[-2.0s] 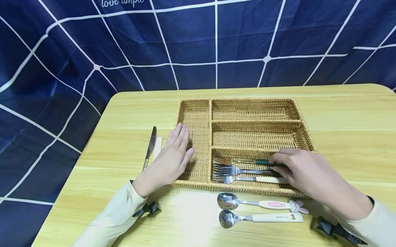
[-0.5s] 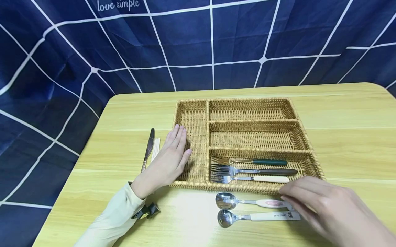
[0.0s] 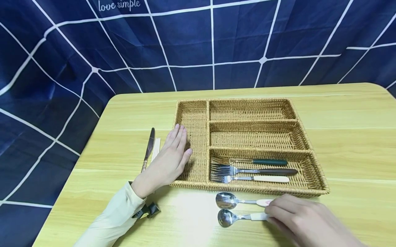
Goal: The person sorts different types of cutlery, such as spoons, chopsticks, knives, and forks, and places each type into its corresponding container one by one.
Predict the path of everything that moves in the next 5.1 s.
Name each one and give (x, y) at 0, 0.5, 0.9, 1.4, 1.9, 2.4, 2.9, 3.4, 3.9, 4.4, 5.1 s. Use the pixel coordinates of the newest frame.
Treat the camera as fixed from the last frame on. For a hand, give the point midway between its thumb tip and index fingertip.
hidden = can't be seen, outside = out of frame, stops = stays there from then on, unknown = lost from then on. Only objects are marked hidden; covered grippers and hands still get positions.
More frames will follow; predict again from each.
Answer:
spoon with white bear-print handle: (258, 217) (254, 217) (254, 219) (254, 215) (266, 172) (268, 138) (264, 121) (261, 114) (255, 115) (252, 116) (250, 119)
right hand: (270, 222) (260, 228) (260, 225) (263, 223) (288, 175) (280, 139) (274, 122) (271, 114) (266, 115) (264, 117) (267, 114)

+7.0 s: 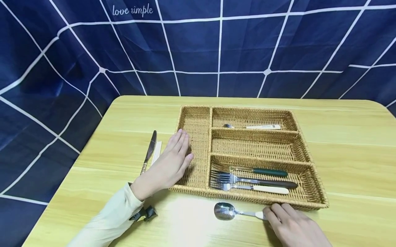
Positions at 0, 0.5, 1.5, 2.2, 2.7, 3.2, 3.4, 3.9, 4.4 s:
spoon with pink bunny handle: (260, 215) (261, 222) (268, 169) (264, 139) (258, 123) (253, 110) (252, 107) (251, 111) (249, 118)
right hand: (268, 236) (268, 241) (284, 173) (280, 142) (276, 124) (267, 111) (267, 108) (267, 112) (264, 120)

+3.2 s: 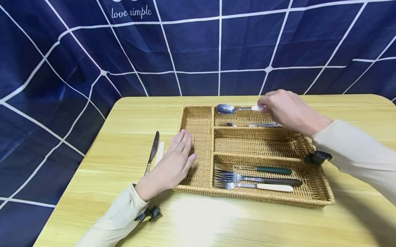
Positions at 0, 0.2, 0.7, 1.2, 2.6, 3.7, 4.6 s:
spoon with pink bunny handle: (256, 108) (254, 106) (253, 109) (252, 117) (251, 121) stops
right hand: (269, 109) (269, 106) (269, 110) (267, 118) (284, 110) (309, 147) (311, 147)

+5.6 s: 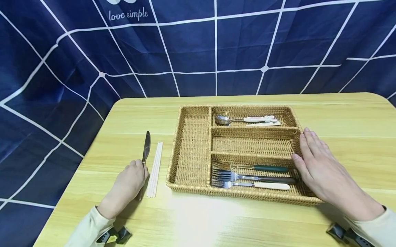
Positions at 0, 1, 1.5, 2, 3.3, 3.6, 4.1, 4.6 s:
metal table knife: (145, 159) (177, 135) (191, 137) (195, 145) (195, 132) stops
pale wooden chopstick: (153, 169) (153, 169) (153, 169) (153, 169) (153, 169) (153, 169) (154, 165) (149, 163)
left hand: (146, 170) (175, 150) (193, 152) (200, 155) (162, 159) (154, 169) (155, 175) (151, 170)

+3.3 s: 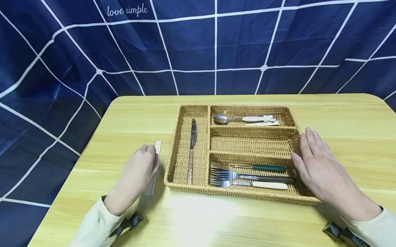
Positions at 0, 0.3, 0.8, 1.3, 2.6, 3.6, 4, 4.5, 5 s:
pale wooden chopstick: (156, 149) (156, 149) (152, 164) (147, 162) (199, 143) (236, 134) (247, 134) (245, 150) hidden
left hand: (160, 158) (152, 168) (153, 174) (149, 169) (194, 146) (222, 137) (242, 133) (241, 150) (244, 150)

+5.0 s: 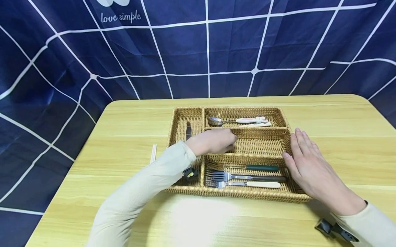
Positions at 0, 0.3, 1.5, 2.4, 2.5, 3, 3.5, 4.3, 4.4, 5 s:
pale wooden chopstick: (152, 154) (152, 154) (152, 154) (150, 169) (150, 169) (148, 163) (147, 150) (177, 137) (185, 136) (226, 137)
left hand: (238, 150) (228, 141) (149, 153) (153, 171) (152, 170) (150, 172) (148, 159) (171, 143) (179, 140) (215, 141)

